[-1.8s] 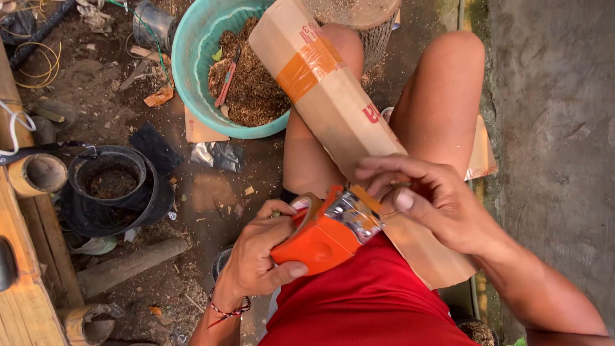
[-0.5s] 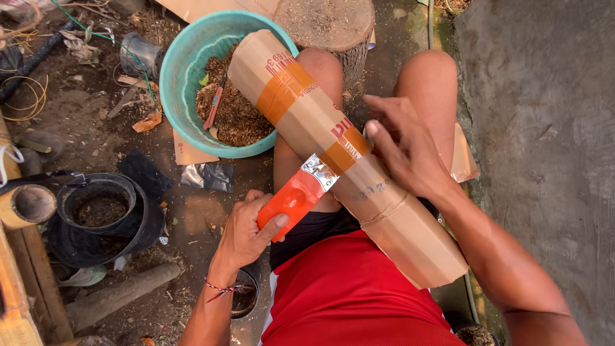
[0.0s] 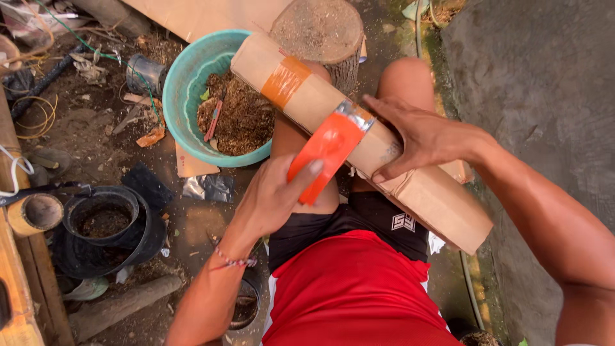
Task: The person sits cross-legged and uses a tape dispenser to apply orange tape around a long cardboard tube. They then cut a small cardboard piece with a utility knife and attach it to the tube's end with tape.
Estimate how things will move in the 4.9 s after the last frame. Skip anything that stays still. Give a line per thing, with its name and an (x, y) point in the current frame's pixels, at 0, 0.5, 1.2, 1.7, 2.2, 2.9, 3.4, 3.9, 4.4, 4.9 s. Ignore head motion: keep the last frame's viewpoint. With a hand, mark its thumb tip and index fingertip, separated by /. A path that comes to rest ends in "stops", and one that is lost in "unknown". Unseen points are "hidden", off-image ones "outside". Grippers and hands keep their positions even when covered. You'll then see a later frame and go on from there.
long cardboard tube: (360, 142) (384, 118) (389, 106) (403, 89) (385, 106) (394, 76) (410, 63) (426, 69) (422, 63) (355, 152)
orange tape dispenser: (330, 151) (373, 98) (351, 136) (381, 84) (348, 156) (376, 62) (357, 128) (320, 166) (300, 151) (249, 161)
left hand: (320, 164)/(311, 184) (375, 89)/(363, 124) (346, 151)/(341, 163) (381, 83)/(370, 107) (342, 166)/(340, 186) (378, 68)/(371, 97) (354, 135)/(353, 152) (311, 181)/(325, 193) (289, 167)/(307, 165) (243, 196)/(267, 188)
right hand: (376, 182)/(355, 101) (371, 159)/(410, 98) (381, 133)/(404, 96) (388, 114)/(421, 64) (395, 137)/(377, 99) (387, 106)/(416, 54) (398, 97)/(428, 43) (395, 113)/(414, 27) (347, 72)/(404, 50) (333, 145)/(341, 119)

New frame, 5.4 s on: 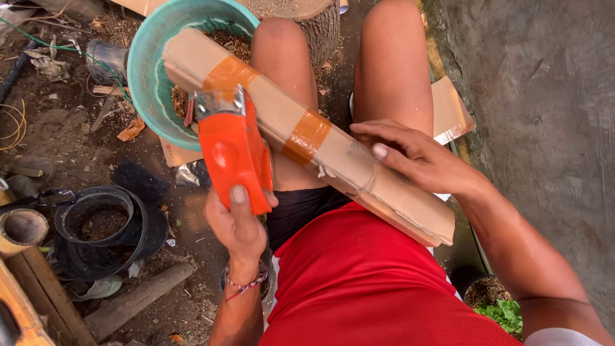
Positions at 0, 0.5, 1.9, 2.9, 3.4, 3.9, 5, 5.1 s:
long cardboard tube: (309, 140) (292, 161) (292, 161) (310, 140) (320, 85) (330, 61) (308, 96) (308, 96)
orange tape dispenser: (233, 151) (316, 213) (327, 226) (341, 187) (357, 85) outside (329, 123) (332, 128)
left hand: (233, 186)/(258, 182) (300, 250)/(308, 233) (320, 258)/(310, 248) (337, 218)/(331, 203) (357, 73)/(364, 107) outside (312, 167)/(327, 161) (320, 170)/(330, 159)
right hand: (374, 150)/(355, 129) (369, 164)/(353, 143) (345, 161)/(343, 160) (373, 219)/(379, 129) (386, 119)/(396, 62) (376, 107)/(408, 35) (395, 73)/(381, 39) (370, 63)/(366, 76)

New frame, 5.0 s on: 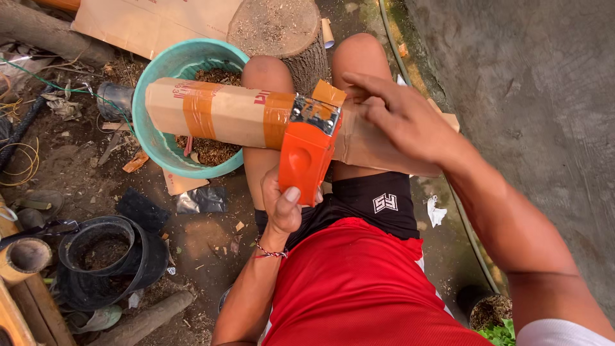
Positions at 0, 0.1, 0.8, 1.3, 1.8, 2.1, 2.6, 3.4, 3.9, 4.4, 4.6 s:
long cardboard tube: (290, 123) (290, 123) (290, 123) (296, 119) (303, 82) (303, 63) (304, 66) (318, 33) (318, 33) (342, 13) (357, 31)
orange tape dispenser: (309, 147) (313, 152) (322, 193) (323, 185) (327, 116) (333, 63) (316, 149) (336, 61) (332, 124) (334, 123) (293, 111)
left hand: (294, 188)/(311, 182) (301, 191)/(314, 180) (316, 227)/(324, 215) (321, 211)/(322, 200) (323, 141)/(325, 146) (330, 69)/(337, 91) (313, 163)/(320, 164) (331, 71)/(333, 88) (328, 140)/(328, 151) (344, 125)/(327, 130) (299, 143)/(279, 127)
right hand: (359, 100)/(348, 72) (342, 92)/(342, 103) (347, 82)/(349, 87) (344, 115)/(336, 94) (363, 112)/(365, 65) (350, 105)/(366, 41) (358, 97)/(352, 46) (369, 69)/(365, 22) (379, 81)/(379, 35) (389, 78)/(400, 8) (373, 80)/(413, 24)

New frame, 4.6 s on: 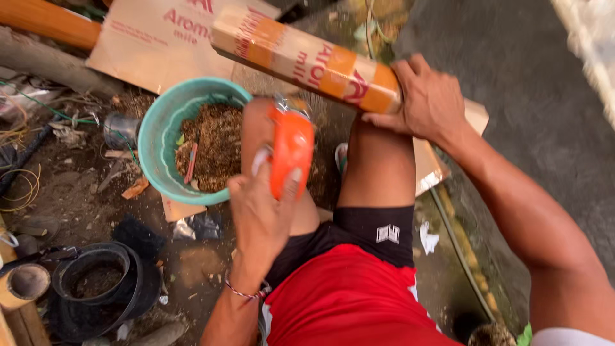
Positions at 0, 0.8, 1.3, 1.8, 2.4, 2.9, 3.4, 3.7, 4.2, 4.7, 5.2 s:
long cardboard tube: (348, 77) (363, 167) (369, 170) (369, 170) (384, 182) (347, 135) (281, 122) (287, 121) (280, 128) stops
orange tape dispenser: (290, 147) (303, 142) (308, 149) (318, 150) (181, 165) (173, 195) (307, 148) (317, 139) (338, 189) (355, 182) (348, 195)
left hand: (296, 176)/(277, 161) (345, 199)/(313, 151) (352, 205)/(317, 162) (352, 212)/(310, 150) (234, 206)/(214, 179) (229, 206)/(222, 187) (336, 196)/(321, 161) (341, 187)/(323, 157) (330, 223)/(329, 201) (347, 217)/(342, 201) (343, 222)/(343, 200)
right hand: (363, 119)/(397, 71) (400, 141)/(453, 84) (404, 111)/(446, 81) (486, 54)/(477, 43) (503, 116)/(483, 113) (473, 163)/(458, 148) (400, 143)/(408, 120) (400, 148)/(387, 128) (374, 130)/(359, 136) (366, 131)/(364, 138) (374, 109)/(366, 130)

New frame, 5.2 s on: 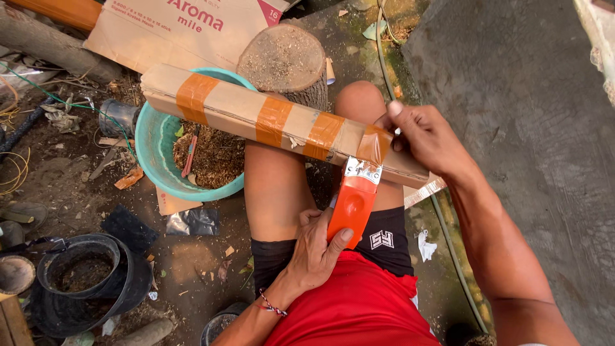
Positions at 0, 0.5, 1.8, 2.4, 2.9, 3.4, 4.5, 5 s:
long cardboard tube: (286, 125) (287, 128) (295, 94) (303, 86) (302, 95) (298, 115) (296, 90) (316, 88)
orange tape dispenser: (354, 202) (355, 205) (341, 176) (355, 141) (351, 172) (369, 171) (330, 198) (347, 170)
left hand: (347, 231)/(347, 207) (350, 233)/(346, 218) (335, 193)/(336, 196) (348, 152)/(348, 161) (345, 188)/(344, 197) (365, 187)/(359, 176) (328, 209)/(325, 214) (349, 186)/(328, 185)
right hand: (387, 113)/(376, 134) (391, 115)/(391, 100) (370, 157)/(381, 131) (368, 154)/(398, 118) (384, 165)/(381, 150) (394, 166)/(394, 133) (380, 153)/(388, 114) (397, 156)/(395, 123)

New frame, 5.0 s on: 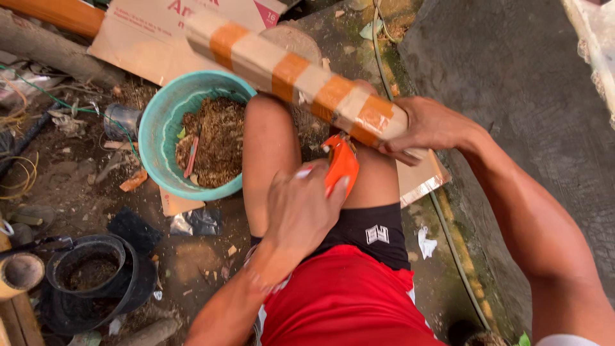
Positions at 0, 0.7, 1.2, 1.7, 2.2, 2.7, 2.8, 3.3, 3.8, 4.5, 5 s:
long cardboard tube: (309, 86) (347, 242) (353, 236) (353, 225) (395, 226) (378, 222) (385, 234) (403, 207) (432, 214) stops
orange tape dispenser: (339, 165) (202, 177) (242, 208) (243, 191) (364, 146) (436, 146) (425, 193) (416, 233) (427, 263) (442, 257) (444, 251)
left hand: (341, 181)/(322, 181) (209, 195)/(215, 186) (271, 240)/(248, 219) (266, 219)/(250, 206) (404, 243)/(371, 170) (426, 176)/(418, 162) (406, 218)/(406, 197) (389, 268)/(373, 244) (410, 304)/(383, 268) (429, 290)/(398, 268) (427, 277)/(401, 262)
right hand: (390, 152)/(389, 120) (428, 230)/(400, 210) (420, 250)/(462, 146) (434, 211)/(448, 173) (475, 191)/(490, 186) (480, 150)/(479, 146) (484, 157)/(483, 151) (493, 172)/(496, 145) (517, 280)/(485, 246) (552, 184)/(541, 182) (515, 163)/(501, 167)

